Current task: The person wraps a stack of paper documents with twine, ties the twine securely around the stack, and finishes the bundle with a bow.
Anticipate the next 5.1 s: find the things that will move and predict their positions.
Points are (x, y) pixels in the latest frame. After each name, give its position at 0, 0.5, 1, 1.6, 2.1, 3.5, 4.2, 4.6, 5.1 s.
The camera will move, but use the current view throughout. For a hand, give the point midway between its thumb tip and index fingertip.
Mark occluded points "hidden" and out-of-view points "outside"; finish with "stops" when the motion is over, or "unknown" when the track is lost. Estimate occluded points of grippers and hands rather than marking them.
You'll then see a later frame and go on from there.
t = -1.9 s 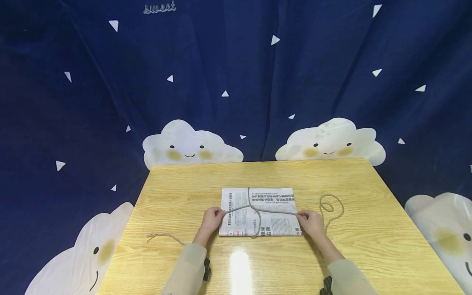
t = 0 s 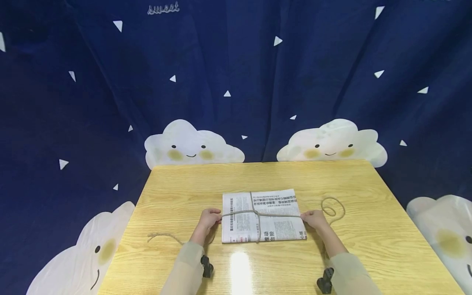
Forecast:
folded newspaper stack: (263, 216) (263, 216) (263, 216) (262, 192) (261, 210) stops
length of jute twine: (256, 212) (257, 212) (257, 212) (257, 196) (252, 209) stops
left hand: (225, 214) (225, 214) (226, 212) (223, 194) (223, 202) (234, 205) (232, 206) (232, 208) (217, 206)
right hand: (304, 217) (303, 214) (304, 215) (305, 198) (302, 199) (293, 208) stops

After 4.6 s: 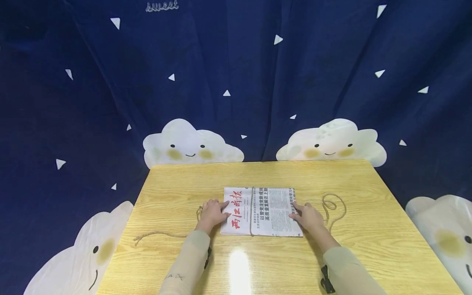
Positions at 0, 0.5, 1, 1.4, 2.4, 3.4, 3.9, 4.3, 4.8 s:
left hand: (231, 208) (216, 206) (210, 201) (224, 193) (228, 201) (246, 181) (270, 203) (254, 203) (225, 215)

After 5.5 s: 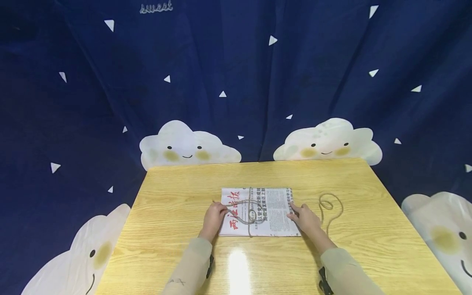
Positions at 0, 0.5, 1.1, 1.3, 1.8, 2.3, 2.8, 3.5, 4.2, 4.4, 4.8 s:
right hand: (290, 209) (288, 207) (271, 214) (284, 200) (311, 183) (318, 189) (317, 200) (319, 207) (322, 240) (311, 223) (277, 195)

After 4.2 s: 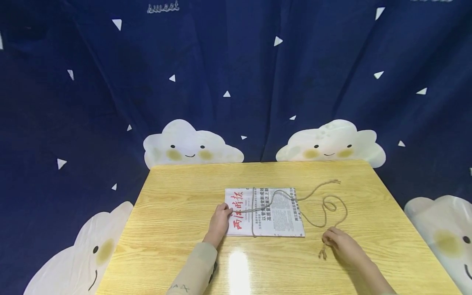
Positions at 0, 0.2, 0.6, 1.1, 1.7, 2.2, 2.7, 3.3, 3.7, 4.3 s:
right hand: (324, 241) (313, 224) (280, 196) (258, 192) (251, 197) (250, 204) (247, 201) (257, 221) (266, 226) (281, 249)

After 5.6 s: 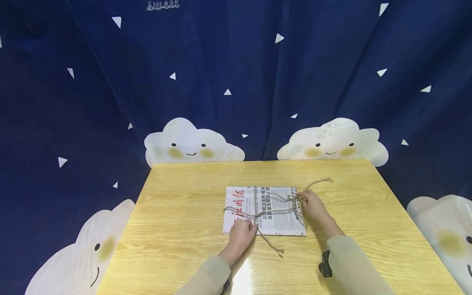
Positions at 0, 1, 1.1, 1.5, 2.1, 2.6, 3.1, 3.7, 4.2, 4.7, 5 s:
length of jute twine: (257, 216) (257, 215) (257, 215) (257, 215) (253, 208) (252, 203) (252, 201) (251, 202) (254, 201) stops
left hand: (256, 228) (259, 235) (260, 235) (260, 233) (248, 223) (239, 208) (236, 204) (236, 201) (232, 198) (214, 201) (214, 202)
right hand: (301, 198) (295, 191) (293, 189) (288, 191) (294, 199) (290, 223) (282, 235) (288, 213) (304, 201) (311, 208) (308, 208)

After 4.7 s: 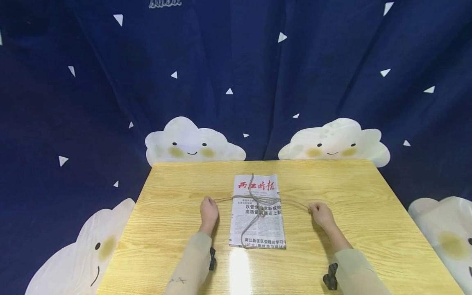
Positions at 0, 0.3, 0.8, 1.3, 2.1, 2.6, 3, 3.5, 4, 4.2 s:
left hand: (215, 201) (215, 202) (237, 201) (233, 201) (215, 201) (233, 201) (237, 202) (237, 203) (236, 206) (229, 214)
right hand: (312, 209) (310, 209) (280, 203) (278, 208) (286, 205) (280, 203) (273, 203) (276, 202) (280, 206) (280, 204)

